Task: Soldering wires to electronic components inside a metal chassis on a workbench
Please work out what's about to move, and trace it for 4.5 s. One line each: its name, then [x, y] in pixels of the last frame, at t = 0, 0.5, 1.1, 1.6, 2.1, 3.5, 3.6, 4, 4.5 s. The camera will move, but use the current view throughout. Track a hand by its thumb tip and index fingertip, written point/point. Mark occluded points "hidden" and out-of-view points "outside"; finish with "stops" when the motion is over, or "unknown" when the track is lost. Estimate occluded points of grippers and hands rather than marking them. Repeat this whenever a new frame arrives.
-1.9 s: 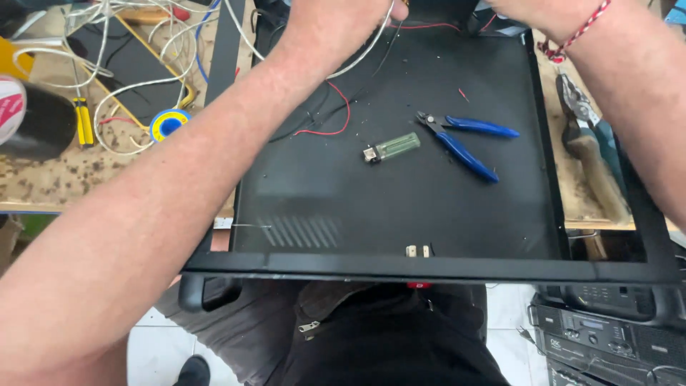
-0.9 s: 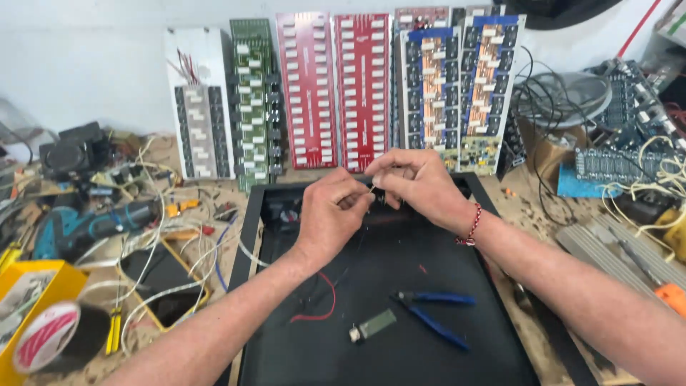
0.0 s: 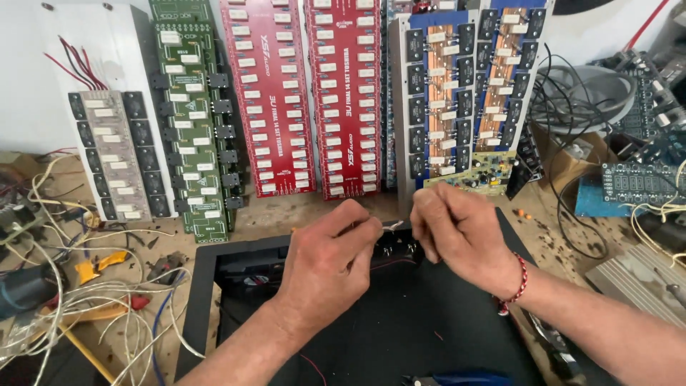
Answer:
left hand: [373, 229]/[377, 235] [384, 232]/[379, 244] [396, 238]/[399, 232] [398, 237]/[397, 236] [395, 231]/[396, 235] [385, 235]/[395, 232] [372, 237]/[394, 233] [377, 232]/[389, 242] [378, 231]/[385, 238]
right hand: [420, 197]/[423, 229] [401, 226]/[398, 233] [406, 225]/[404, 232] [412, 229]/[413, 236] [416, 237]/[415, 232] [427, 220]/[407, 199] [415, 233]/[398, 207] [412, 213]/[402, 209] [410, 224]/[402, 216]

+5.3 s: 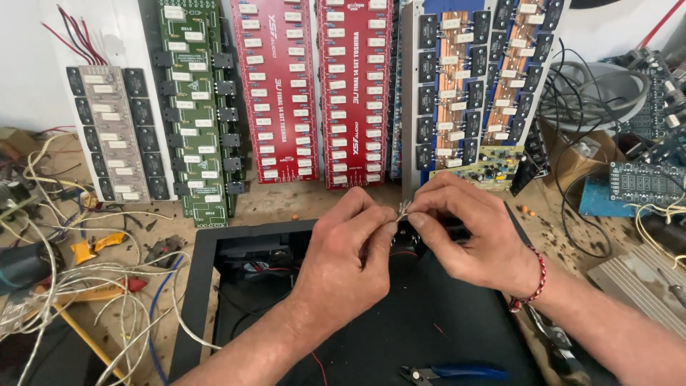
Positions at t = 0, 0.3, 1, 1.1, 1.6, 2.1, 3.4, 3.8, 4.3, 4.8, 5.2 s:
white cable: [189, 330] [190, 330] [221, 379] outside outside outside outside [195, 374] [175, 377] [179, 385] outside
left hand: [394, 223]/[396, 222] [402, 223]/[404, 225] outside outside outside outside outside outside outside outside outside
right hand: [413, 216]/[415, 214] [420, 220]/[423, 214] [460, 374]/[448, 376] outside outside outside outside outside outside outside outside

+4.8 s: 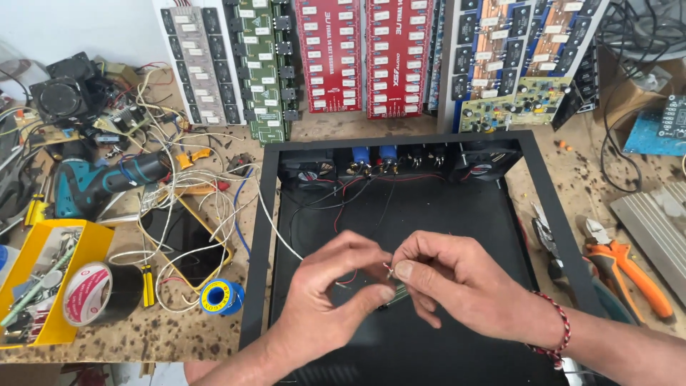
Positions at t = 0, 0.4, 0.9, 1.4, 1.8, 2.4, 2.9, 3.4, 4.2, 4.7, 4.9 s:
white cable: [270, 221] [266, 225] [270, 229] [269, 228] [268, 233] [272, 236] [272, 224] [265, 229] [265, 229] [266, 227] [271, 234]
left hand: [388, 279]/[391, 267] [384, 274]/[385, 280] [397, 281]/[398, 286] [387, 273]/[389, 279] [393, 280]/[395, 285] [393, 289]/[395, 289] [384, 280]/[388, 281] [387, 279]/[391, 283] [388, 278]/[393, 283] [389, 276]/[391, 282] [393, 283]/[397, 285]
right hand: [399, 267]/[400, 284] [420, 269]/[405, 245] [411, 278]/[425, 289] [406, 266]/[403, 253] [408, 270]/[428, 297] [408, 291]/[418, 296] [402, 278]/[404, 265] [413, 266]/[405, 288] [411, 275]/[420, 286] [408, 274]/[412, 277] [416, 291]/[439, 300]

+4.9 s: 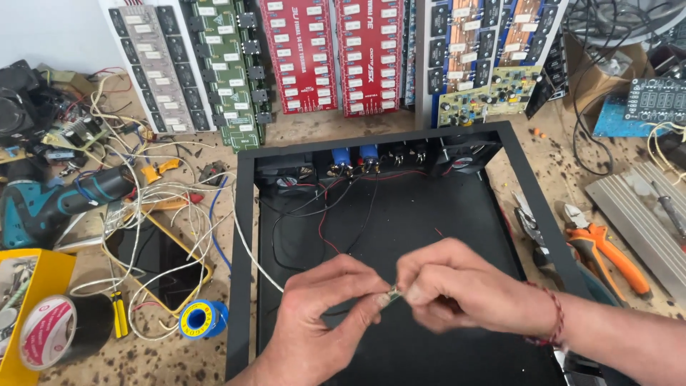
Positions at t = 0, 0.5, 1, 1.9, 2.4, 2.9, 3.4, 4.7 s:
white cable: [249, 252] [250, 253] [243, 255] [238, 256] [240, 257] [239, 256] [235, 257] [243, 262]
left hand: [385, 294]/[390, 295] [379, 285]/[385, 293] [376, 282]/[379, 289] [374, 282]/[378, 294] [379, 288]/[385, 293] [376, 282]/[380, 295] [373, 284]/[379, 288] [381, 284]/[383, 286]
right hand: [409, 297]/[433, 305] [402, 292]/[402, 279] [416, 268]/[396, 257] [396, 288]/[396, 260] [395, 281]/[408, 290] [395, 280]/[401, 270] [396, 287]/[391, 258] [400, 279]/[403, 286]

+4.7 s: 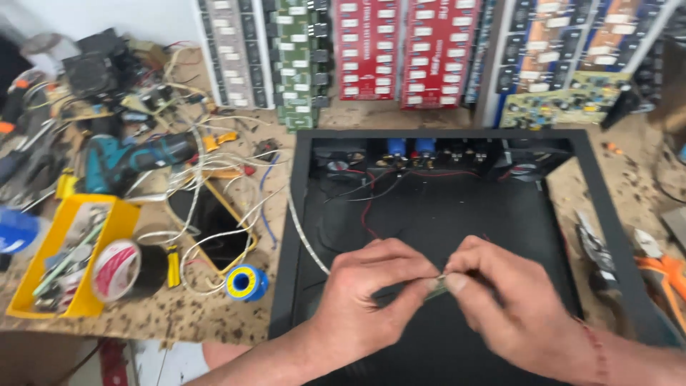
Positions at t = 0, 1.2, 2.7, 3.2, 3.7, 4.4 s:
white cable: [301, 236] [304, 223] [320, 231] [451, 199] [422, 227] [383, 193]
left hand: [436, 277]/[439, 280] [427, 269]/[432, 278] [431, 282]/[444, 274] [320, 196]/[339, 188] [267, 65]/[288, 66] [426, 322]/[417, 295]
right hand: [453, 277]/[455, 285] [450, 280]/[455, 261] [491, 252]/[496, 270] unknown

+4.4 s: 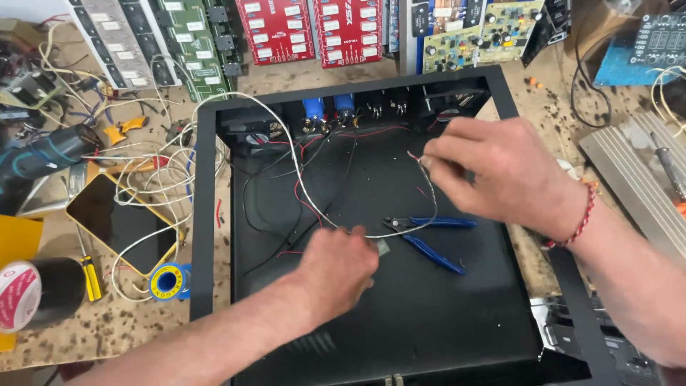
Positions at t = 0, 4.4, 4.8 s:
white cable: [294, 161] [277, 159] [274, 159]
left hand: [371, 285]/[360, 261] [380, 241]/[384, 252] [403, 246]/[403, 254]
right hand: [427, 152]/[429, 159] [440, 252]/[432, 234] [426, 234]/[408, 219]

